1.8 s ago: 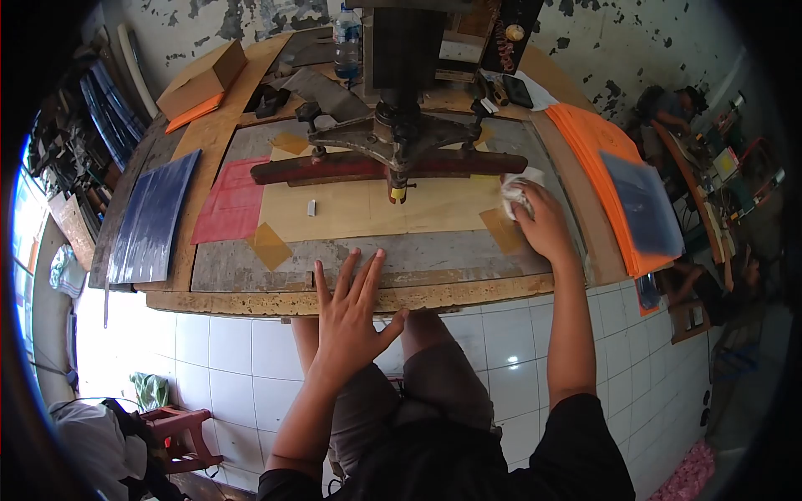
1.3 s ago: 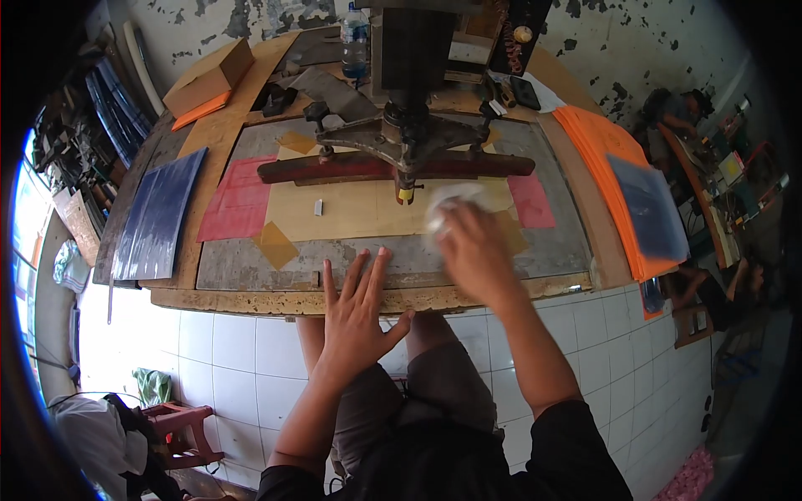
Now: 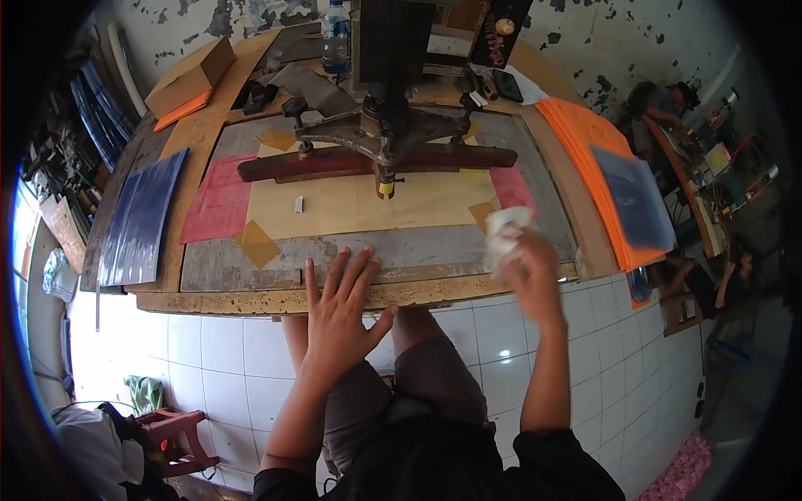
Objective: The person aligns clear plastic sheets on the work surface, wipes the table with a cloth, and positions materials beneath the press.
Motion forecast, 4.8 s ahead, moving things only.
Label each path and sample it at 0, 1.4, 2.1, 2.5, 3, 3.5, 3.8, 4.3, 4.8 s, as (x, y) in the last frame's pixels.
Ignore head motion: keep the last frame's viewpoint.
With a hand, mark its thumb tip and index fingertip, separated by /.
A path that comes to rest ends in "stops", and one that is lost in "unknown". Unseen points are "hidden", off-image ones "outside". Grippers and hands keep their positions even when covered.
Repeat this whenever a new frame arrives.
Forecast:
white cloth: (506, 234) (408, 255) (521, 239) (400, 284) (531, 262) (490, 211) (405, 272) (437, 269) (545, 232)
left hand: (388, 309)/(374, 259) (377, 271)/(380, 235) (375, 270)/(381, 231) (376, 269)/(379, 231) (384, 271)/(377, 223) (392, 278)/(399, 248) (387, 269)/(394, 240) (391, 273)/(394, 237) (394, 273)/(394, 238)
right hand: (507, 262)/(506, 237) (412, 292)/(407, 262) (514, 256)/(517, 237) (399, 333)/(386, 302) (523, 291)/(525, 268) (481, 229)/(487, 207) (401, 323)/(387, 298) (430, 314)/(423, 288) (538, 247)/(539, 227)

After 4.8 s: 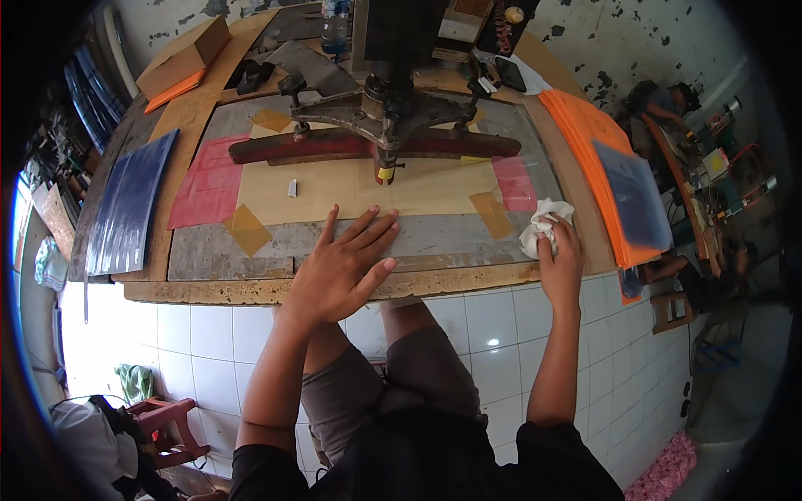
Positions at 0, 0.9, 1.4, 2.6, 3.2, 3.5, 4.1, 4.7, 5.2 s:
white cloth: (546, 225) (517, 263) (412, 244) (471, 240) (476, 215) (508, 247) (462, 205) (446, 188) (382, 215)
left hand: (393, 264)/(392, 226) (386, 289)/(387, 254) (387, 278)/(368, 217) (394, 289)/(366, 220) (395, 306)/(382, 232) (395, 287)/(375, 223) (397, 296)/(379, 222) (398, 297)/(379, 223) (399, 297)/(352, 204)
right hand: (538, 240)/(540, 220) (512, 283)/(509, 262) (416, 271)/(404, 249) (472, 269)/(467, 246) (475, 243)/(469, 213) (491, 273)/(495, 247) (450, 240)/(446, 216) (428, 218)/(427, 192) (406, 241)/(391, 217)

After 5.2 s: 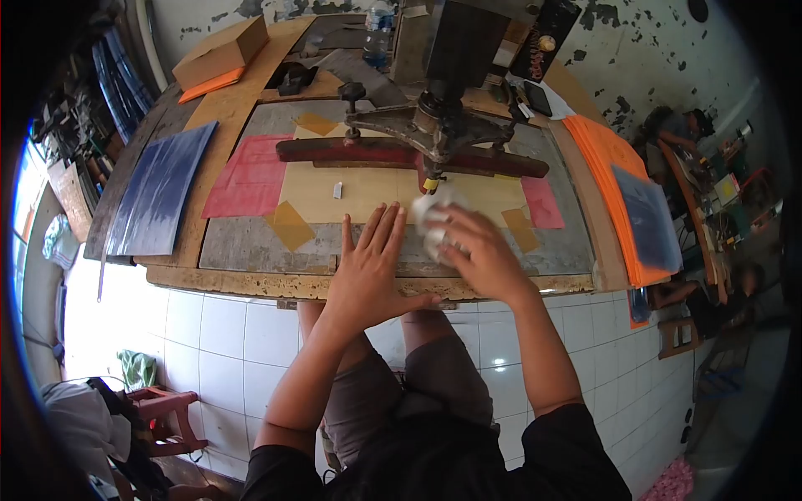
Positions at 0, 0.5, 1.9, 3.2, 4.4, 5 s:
white cloth: (437, 219) (405, 197) (577, 250) (617, 235) stops
clear plastic sheet: (455, 240) (455, 240) (455, 240) (439, 255) (425, 246) (428, 245)
left hand: (436, 300)/(398, 210) (427, 295)/(391, 196) (435, 296)/(411, 210) (374, 271)/(394, 214) (359, 248)/(352, 216) (357, 252)/(350, 217)
right hand: (445, 248)/(432, 225) (407, 241)/(397, 208) (576, 263)/(579, 243) (485, 299)/(483, 271) (509, 242)/(509, 218) (505, 251)/(504, 224)

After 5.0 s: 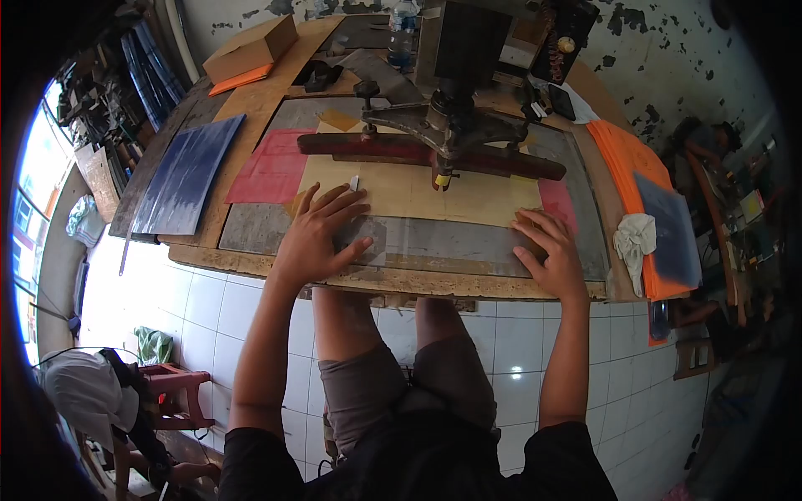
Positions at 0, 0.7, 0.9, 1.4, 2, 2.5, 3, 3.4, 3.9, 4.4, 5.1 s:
left hand: (366, 242)/(363, 209) (348, 226)/(360, 209) (353, 232)/(361, 217) (355, 231)/(358, 217) (353, 226)/(356, 215) (356, 227)/(357, 216) (355, 228)/(358, 216) (361, 230)/(357, 213) (363, 237)/(359, 208) stops

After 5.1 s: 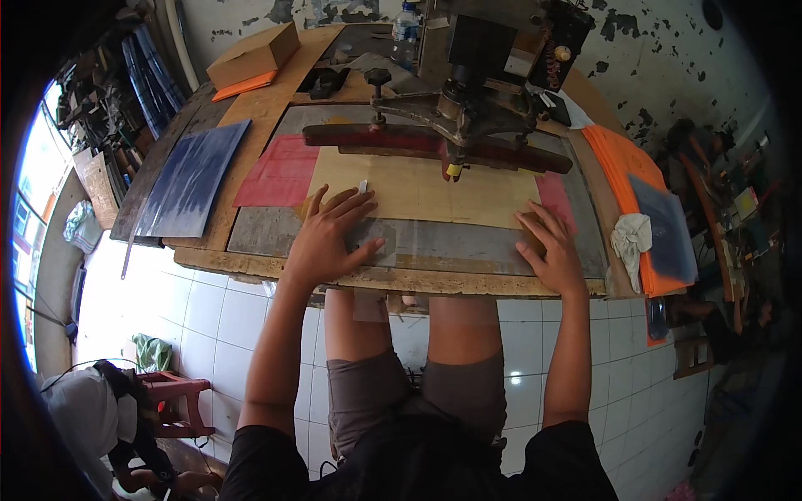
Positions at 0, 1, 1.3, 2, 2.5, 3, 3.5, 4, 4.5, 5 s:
left hand: (377, 242)/(371, 207) (379, 241)/(371, 212) (379, 241)/(371, 212) (375, 240)/(372, 211) (376, 239)/(372, 209) (366, 235)/(361, 210) (316, 260)/(316, 236) (323, 283)/(312, 251) stops

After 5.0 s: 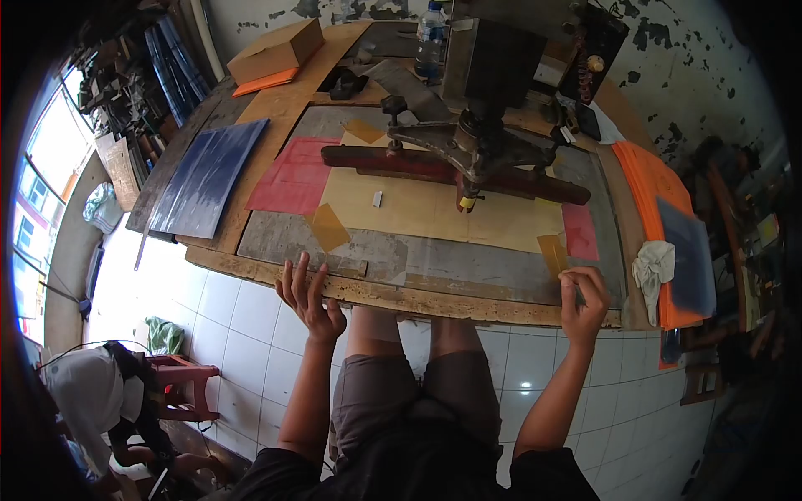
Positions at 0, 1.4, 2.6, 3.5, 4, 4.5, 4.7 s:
clear plastic sheet: (449, 266) (450, 265) (455, 264) (454, 265) (455, 266) (453, 240) (452, 236)
left hand: (330, 296)/(322, 264) (330, 297)/(321, 264) (329, 296)/(321, 264) (329, 297)/(321, 265) (330, 296)/(324, 265) (373, 209)/(374, 188) (384, 178)/(387, 158)
right hand: (565, 277)/(566, 278) (566, 276)/(567, 274) (569, 274)/(569, 274) (565, 275)/(568, 274) (562, 275)/(564, 275) (525, 207)/(537, 187) (521, 198)/(532, 181)

